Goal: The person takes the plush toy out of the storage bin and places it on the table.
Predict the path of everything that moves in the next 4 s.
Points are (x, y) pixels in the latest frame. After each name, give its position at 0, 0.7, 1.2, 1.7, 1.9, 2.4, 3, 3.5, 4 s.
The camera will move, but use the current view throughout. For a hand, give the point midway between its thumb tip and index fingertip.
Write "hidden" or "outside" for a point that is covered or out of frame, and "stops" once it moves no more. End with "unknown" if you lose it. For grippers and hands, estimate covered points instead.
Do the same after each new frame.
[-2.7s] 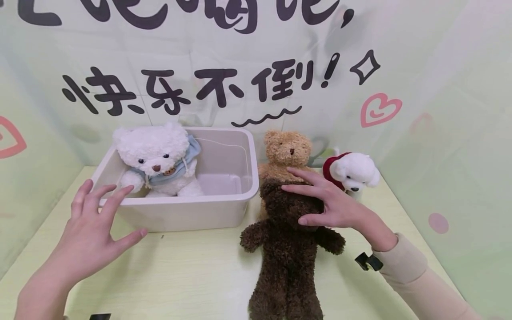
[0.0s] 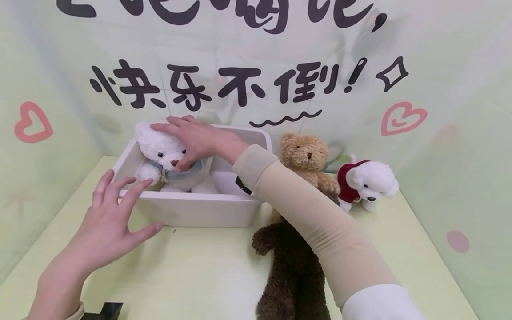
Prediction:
white teddy bear in blue hoodie: (178, 165) (177, 166) (181, 164) (179, 158) (180, 154) (187, 144) (210, 132) (229, 116) (258, 95)
right hand: (157, 148) (160, 160) (167, 158) (162, 147) (161, 143) (170, 131) (198, 115) (220, 90) (269, 65)

